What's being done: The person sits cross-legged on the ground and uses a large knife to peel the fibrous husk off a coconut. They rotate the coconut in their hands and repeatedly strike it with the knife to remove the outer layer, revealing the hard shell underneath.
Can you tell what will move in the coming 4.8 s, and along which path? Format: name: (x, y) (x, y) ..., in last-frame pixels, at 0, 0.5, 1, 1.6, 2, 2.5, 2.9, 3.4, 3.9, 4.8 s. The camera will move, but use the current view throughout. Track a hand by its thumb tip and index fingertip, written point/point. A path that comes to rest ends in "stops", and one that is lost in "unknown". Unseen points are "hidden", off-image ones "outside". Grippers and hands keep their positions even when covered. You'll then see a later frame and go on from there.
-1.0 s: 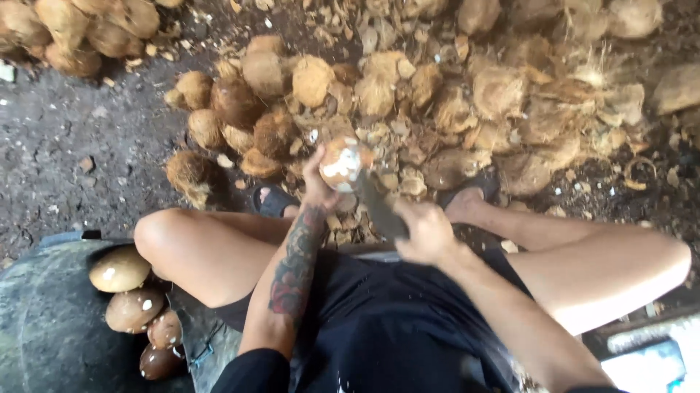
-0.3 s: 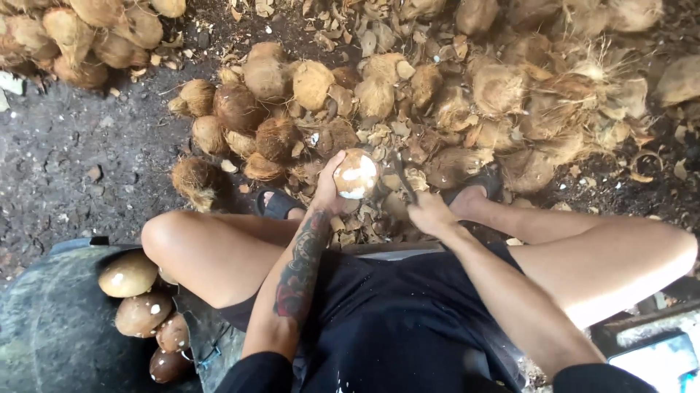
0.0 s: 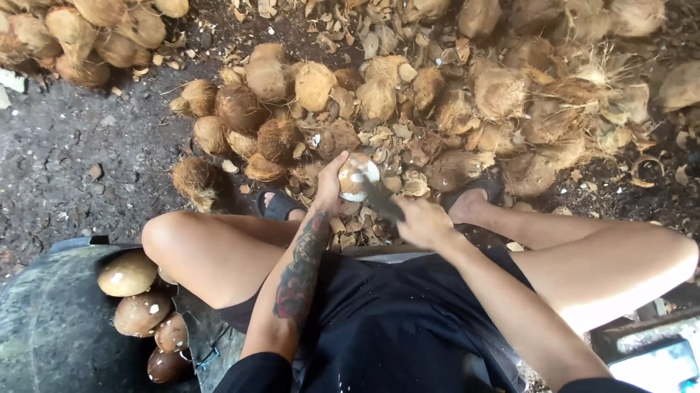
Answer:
large dark knife: (382, 200) (406, 182) (433, 181) (393, 185) (392, 187) (386, 196) (389, 217) (375, 202) (376, 192) (375, 195)
left hand: (348, 153)/(352, 157) (342, 149)/(357, 158) (311, 137)/(348, 130) (329, 151)/(351, 149) (332, 149)/(352, 150) (343, 148)/(357, 151) (335, 158)/(355, 161) (338, 151)/(348, 158) (334, 149)/(346, 159) (329, 153)/(348, 162)
right hand: (404, 225)/(399, 211) (405, 216)/(406, 215) (423, 197)/(427, 210) (397, 218)/(399, 211) (400, 220)/(401, 212) (405, 227)/(404, 201) (404, 231)/(400, 217) (397, 226)/(391, 209) (392, 224)/(390, 213) (391, 224)/(391, 201)

